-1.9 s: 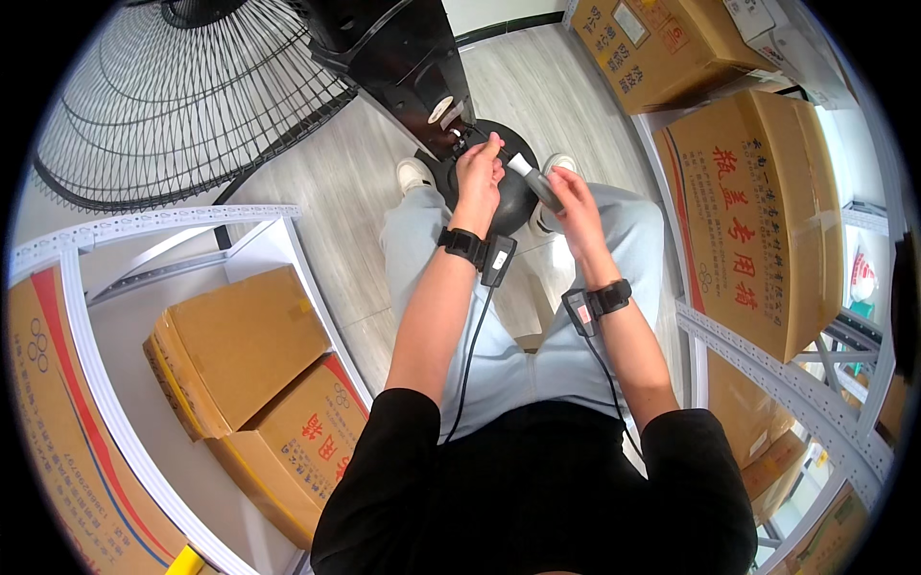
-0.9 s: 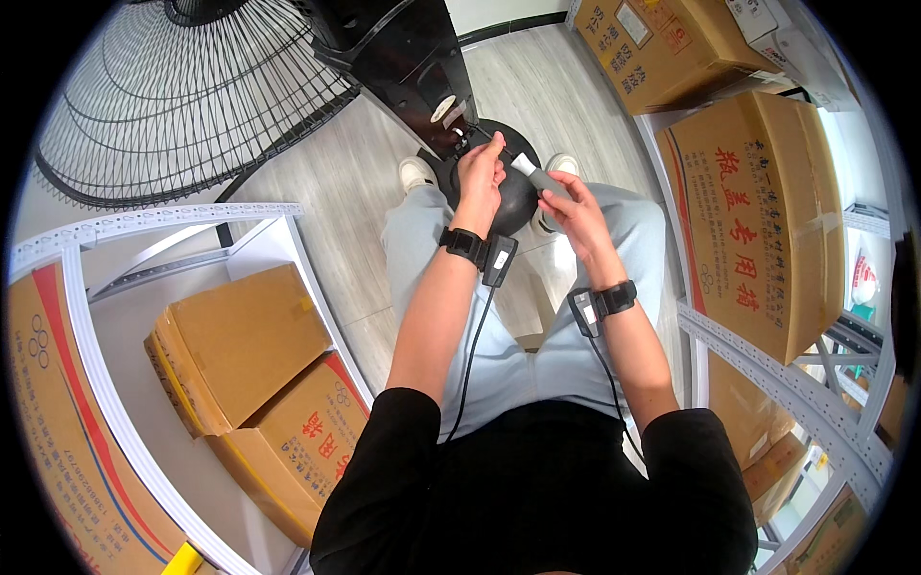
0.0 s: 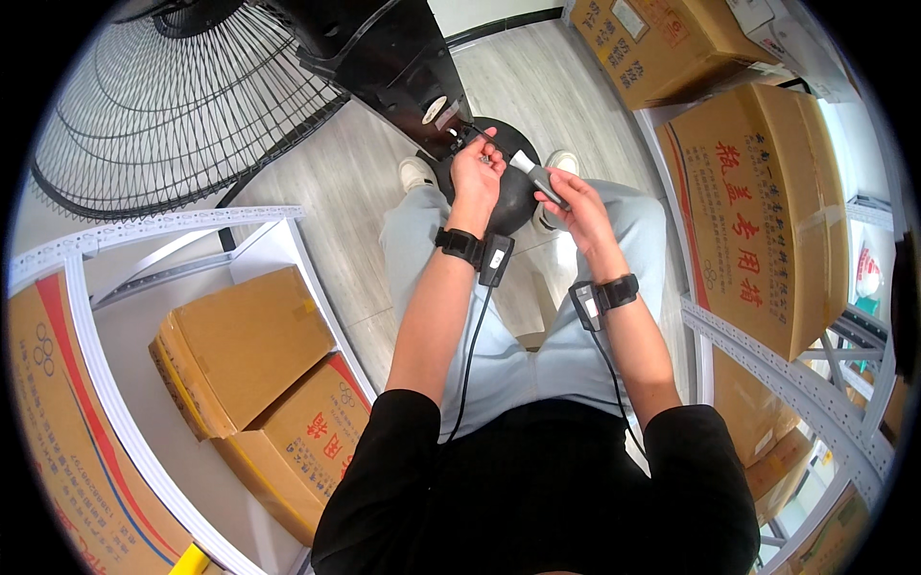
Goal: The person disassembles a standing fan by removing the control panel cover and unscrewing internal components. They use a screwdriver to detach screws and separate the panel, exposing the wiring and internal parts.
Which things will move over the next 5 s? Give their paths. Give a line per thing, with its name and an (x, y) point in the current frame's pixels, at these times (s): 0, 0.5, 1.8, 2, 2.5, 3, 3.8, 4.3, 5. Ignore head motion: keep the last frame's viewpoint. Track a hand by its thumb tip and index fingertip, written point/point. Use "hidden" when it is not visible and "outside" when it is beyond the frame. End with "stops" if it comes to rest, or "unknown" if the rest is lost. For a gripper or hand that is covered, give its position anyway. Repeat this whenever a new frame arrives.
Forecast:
gray and white screwdriver: (527, 167) (540, 174) (532, 200) (517, 190) (549, 186) (571, 190) (581, 192) (544, 170) (537, 156)
left hand: (481, 137)/(492, 131) (471, 134)/(482, 125) (495, 169)/(520, 186) (473, 168)/(496, 182) (532, 200)/(548, 196) (551, 210)/(567, 203) (577, 222)/(581, 209) (522, 196)/(539, 184) (517, 165)/(531, 167)
right hand: (555, 176)/(545, 171) (569, 188)/(561, 180) (565, 213)/(555, 199) (572, 199)/(570, 183) (552, 173)/(515, 170) (542, 194)/(536, 190) (546, 183)/(533, 184) (725, 149)/(726, 165) (792, 164)/(792, 160)

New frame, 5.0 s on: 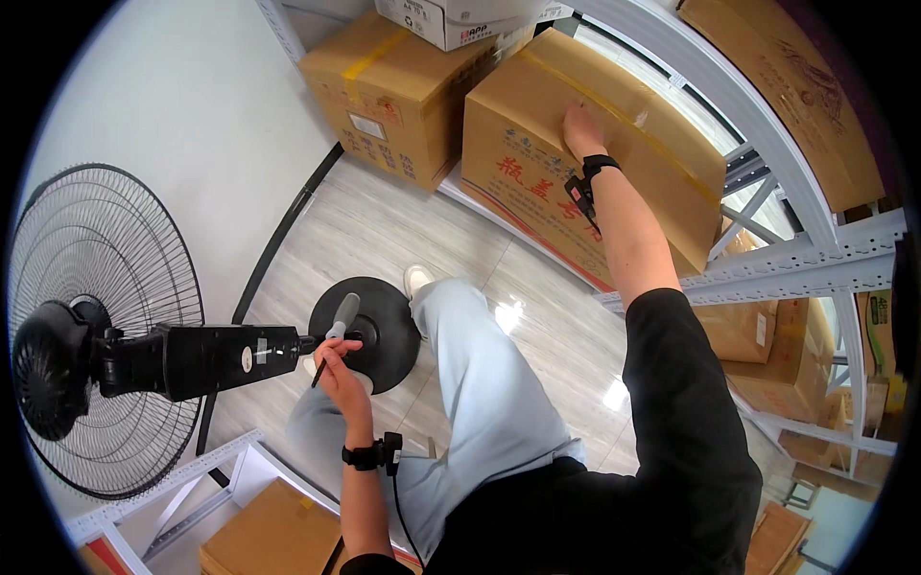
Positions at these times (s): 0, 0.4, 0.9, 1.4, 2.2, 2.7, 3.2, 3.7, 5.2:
gray and white screwdriver: (335, 331) (340, 323) (342, 327) (339, 334) (359, 365) (346, 372) (344, 368) stops
left hand: (325, 349)/(339, 340) (328, 339)/(343, 332) (330, 341)/(344, 334) (327, 344)/(343, 338) (323, 359)/(324, 354) (301, 363)/(276, 343) stops
right hand: (570, 112)/(570, 108) (572, 107)/(580, 107) (559, 110)/(579, 105) (559, 116)/(592, 111) (365, 387)/(370, 376) (354, 388)/(360, 379) (353, 383)/(356, 375) (354, 384)/(355, 369) (354, 382)/(350, 365)

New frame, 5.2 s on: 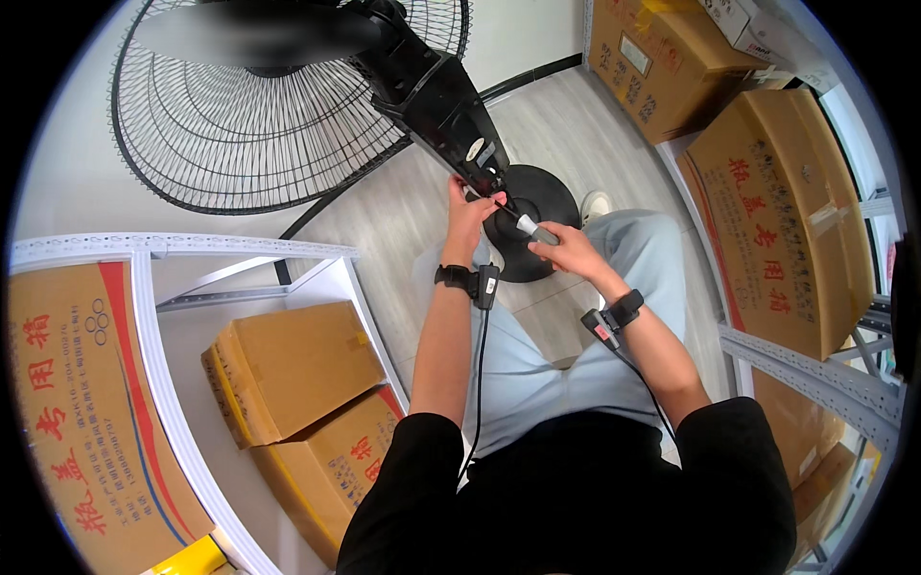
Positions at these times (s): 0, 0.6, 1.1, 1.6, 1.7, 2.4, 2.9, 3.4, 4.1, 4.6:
left hand: (492, 200)/(470, 172) (491, 201)/(469, 171) (491, 195)/(467, 168) (492, 196)/(472, 171) (493, 196)/(473, 170) (442, 160)/(471, 173) (452, 150)/(474, 159) (459, 147)/(478, 148) (492, 193)/(475, 171) (505, 199)/(469, 170)

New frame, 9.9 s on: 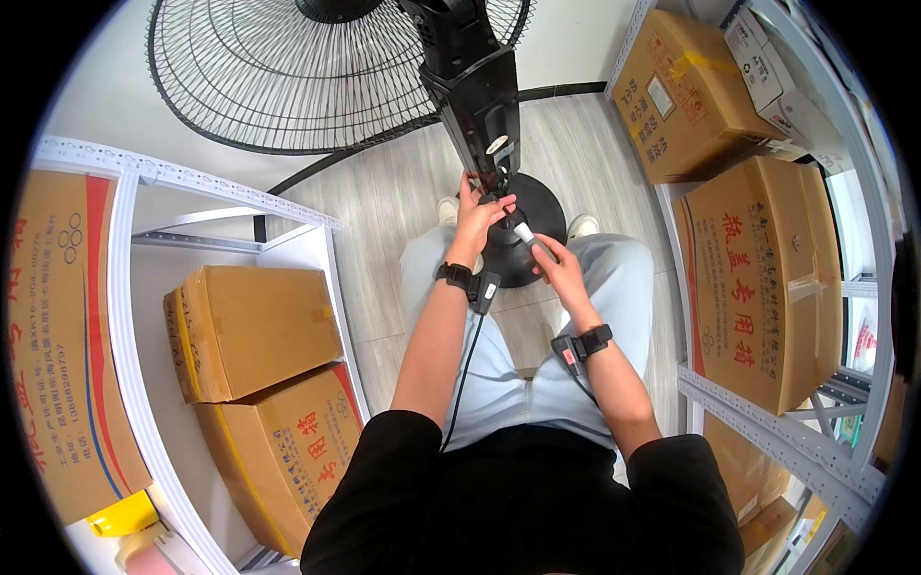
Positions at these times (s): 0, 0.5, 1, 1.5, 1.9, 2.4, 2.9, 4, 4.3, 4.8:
left hand: (501, 203)/(479, 174) (501, 204)/(480, 174) (501, 202)/(478, 173) (499, 183)/(476, 171) (498, 199)/(495, 199) (501, 198)/(495, 199) (502, 198)/(495, 199) (499, 199)/(500, 200) (498, 196)/(499, 197) (500, 192)/(476, 178)

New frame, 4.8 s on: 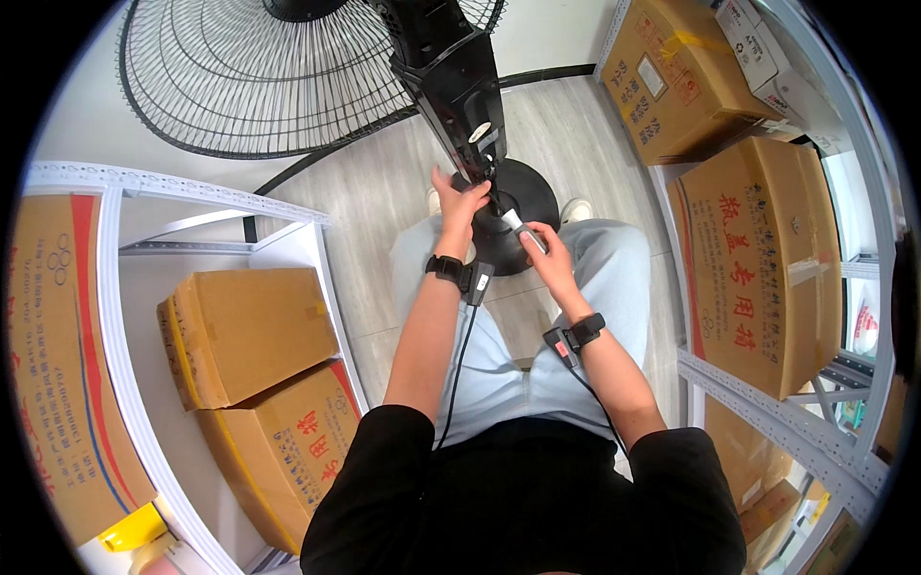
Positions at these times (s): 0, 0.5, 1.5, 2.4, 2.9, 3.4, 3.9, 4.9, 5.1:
gray and white screwdriver: (512, 220) (511, 226) (508, 226) (505, 227) (508, 228) (540, 224) (540, 120) (493, 109) (494, 110)
left hand: (484, 182)/(459, 168) (485, 175)/(461, 154) (490, 188)/(462, 159) (485, 185)/(458, 157) (482, 189)/(458, 156) (431, 152)/(451, 149) (432, 118)/(459, 123) (441, 124)/(476, 101) (442, 123)/(477, 103)
right hand: (519, 236)/(522, 230) (525, 239)/(520, 243) (535, 238)/(517, 244) (527, 231)/(506, 240) (523, 237)/(512, 243) (538, 241)/(537, 235) (482, 131)/(512, 100) (437, 121)/(481, 109) (439, 122)/(483, 111)

